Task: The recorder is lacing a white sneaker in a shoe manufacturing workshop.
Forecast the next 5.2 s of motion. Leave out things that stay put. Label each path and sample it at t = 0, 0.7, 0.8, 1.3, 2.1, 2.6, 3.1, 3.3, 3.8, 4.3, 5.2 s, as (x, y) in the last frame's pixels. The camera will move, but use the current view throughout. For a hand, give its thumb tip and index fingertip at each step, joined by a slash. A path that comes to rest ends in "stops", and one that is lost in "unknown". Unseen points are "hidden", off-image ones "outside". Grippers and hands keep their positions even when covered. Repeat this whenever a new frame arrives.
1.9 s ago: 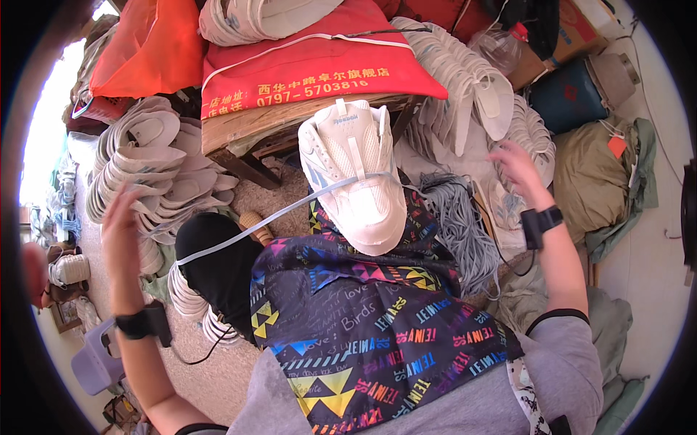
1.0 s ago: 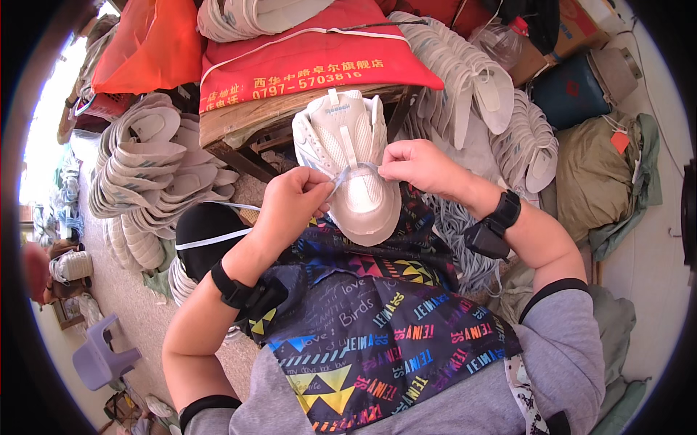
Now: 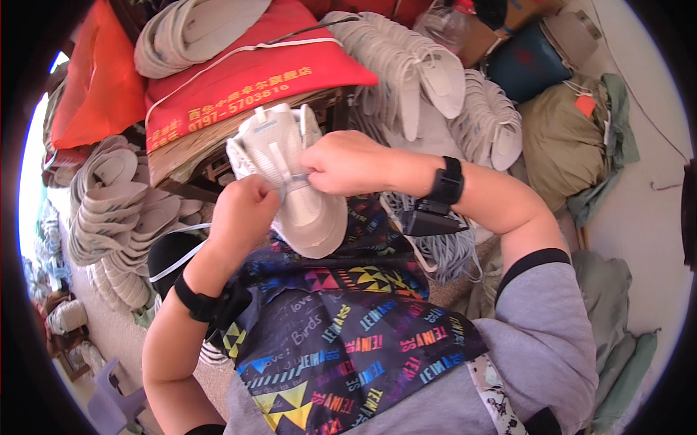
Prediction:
light blue shoelace: (293, 182) (286, 193) (287, 189) (283, 188) (295, 188) (312, 182) (306, 178) (305, 180) (306, 172) (288, 178) hidden
white sneaker: (292, 182) (291, 195) (291, 192) (287, 192) (287, 190) (297, 191) (299, 189) (295, 191) (291, 192) (292, 190) (287, 207)
left hand: (273, 196)/(267, 202) (266, 206)/(269, 190) (269, 204)/(268, 189) (266, 199)/(260, 191) (282, 152)/(286, 154) (299, 175)/(309, 167) (296, 164)/(291, 164) (297, 167)/(293, 163) (305, 174)/(299, 165) (278, 138)/(289, 139) (348, 141)/(339, 128)
right hand: (316, 177)/(322, 175) (288, 181)/(286, 179) (286, 180)/(284, 179) (277, 184)/(275, 177) (325, 181)/(315, 162) (332, 185)/(325, 165) (325, 186)/(318, 165) (323, 182)/(324, 164) (323, 182)/(323, 168) (303, 163)/(306, 155) (266, 42)/(274, 44)

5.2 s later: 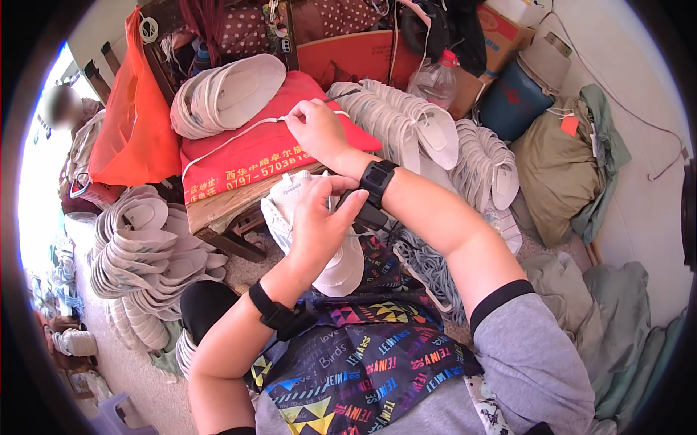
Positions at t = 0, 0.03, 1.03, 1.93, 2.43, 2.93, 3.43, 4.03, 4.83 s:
light blue shoelace: hidden hidden hidden hidden hidden (316, 228) (320, 229) (307, 221) (304, 216)
white sneaker: (327, 245) (327, 245) (327, 245) (327, 245) (327, 245) (327, 245) (319, 231) (318, 237) (322, 239)
left hand: (362, 196)/(354, 186) (361, 195)/(353, 185) (361, 189)/(366, 194) (363, 187)/(367, 196) (364, 187)/(367, 187) (284, 220)/(285, 216) (309, 237)/(301, 226) (304, 225)/(305, 225) (288, 184)/(295, 181)
right hand: (289, 115)/(296, 117) (288, 116)/(294, 118) (289, 153)/(293, 152) (319, 103)/(311, 108) (340, 112)/(334, 119) (340, 143)/(346, 147) (335, 206)/(330, 194) (335, 228)/(328, 219) (302, 169)/(294, 173)

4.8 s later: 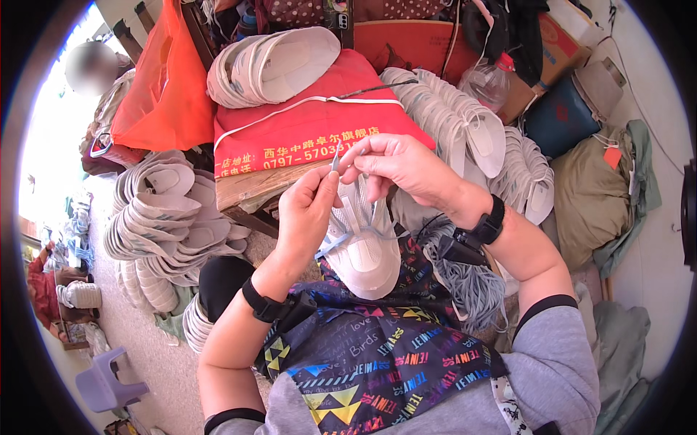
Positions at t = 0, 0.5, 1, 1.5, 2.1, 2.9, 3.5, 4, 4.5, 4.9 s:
light blue shoelace: (348, 212) (350, 210) (356, 208) (328, 176) hidden hidden (344, 172) (363, 208) (389, 170) (332, 199)
left hand: (335, 174)/(342, 171) (331, 171)/(338, 172) (344, 186)/(341, 185) (413, 202)/(407, 198) (413, 213)/(405, 213) (406, 209)/(406, 201) (362, 211)/(359, 205) (302, 208)/(311, 206) (370, 205)/(386, 213) (280, 144)/(303, 159)
right hand: (355, 162)/(343, 164) (339, 161)/(328, 159) (329, 146)/(326, 142) (321, 150)/(322, 149) (320, 160)/(321, 152) (325, 159)/(326, 153) (328, 136)/(327, 138) (360, 144)/(342, 152) unknown

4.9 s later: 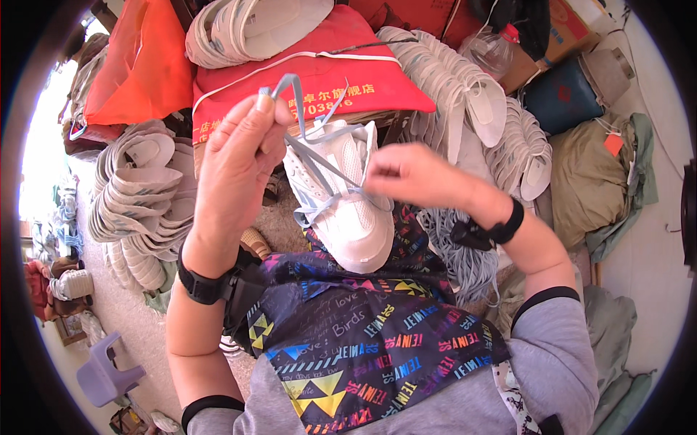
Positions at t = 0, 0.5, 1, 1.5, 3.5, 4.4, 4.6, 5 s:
light blue shoelace: (321, 163) (336, 171) (326, 165) (336, 193) (306, 162) (328, 130) (311, 115) outside
left hand: (261, 100)/(287, 116) (294, 70)/(323, 90) (222, 33)/(241, 42) (316, 219)/(306, 217) unknown
right hand: (371, 188)/(375, 182) (379, 196)/(375, 197) (367, 201)/(372, 187) (378, 204)/(375, 205) (338, 203)/(336, 190) (349, 211)/(353, 201) (336, 134)/(325, 128) unknown

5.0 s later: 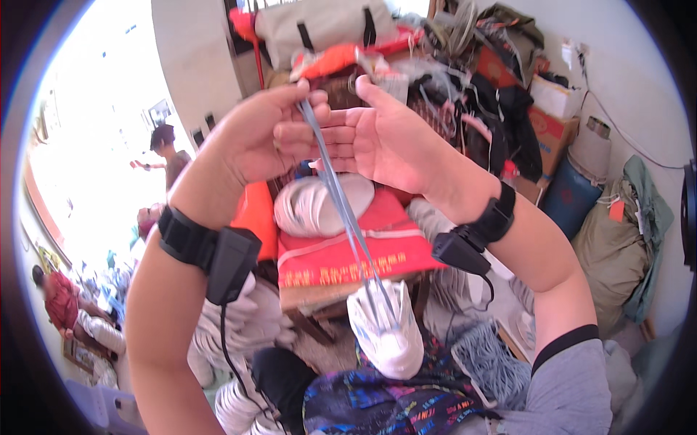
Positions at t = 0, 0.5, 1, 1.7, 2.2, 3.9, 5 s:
light blue shoelace: (346, 212) (324, 103) (301, 38) (252, 50) (253, 83) (371, 265) (386, 267)
left hand: (303, 81)/(321, 96) outside outside unknown
right hand: (359, 80)/(313, 126) outside outside unknown

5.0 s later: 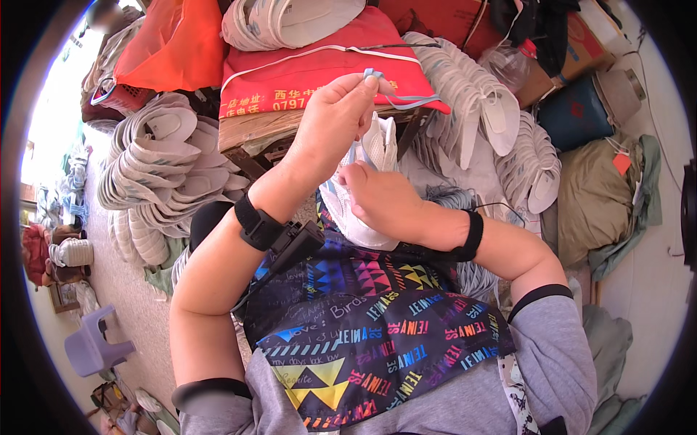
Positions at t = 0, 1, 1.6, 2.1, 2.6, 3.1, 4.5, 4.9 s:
light blue shoelace: (370, 98) (358, 129) (376, 108) (364, 175) (362, 183) (362, 180) (361, 185) (359, 186)
left hand: (376, 79)/(391, 93) (344, 89)/(363, 98) (355, 77)/(384, 96) (190, 132)/(205, 117) (118, 214)/(120, 210) (158, 181)/(159, 170) (344, 175)/(353, 200) (332, 189)/(338, 161)
right hand: (358, 197)/(351, 176) (391, 208)/(382, 191) (376, 210)/(368, 189) (495, 70)/(482, 61) (568, 141)/(568, 133) (514, 136)/(509, 134) (395, 182)/(397, 185) (397, 177)/(406, 175)

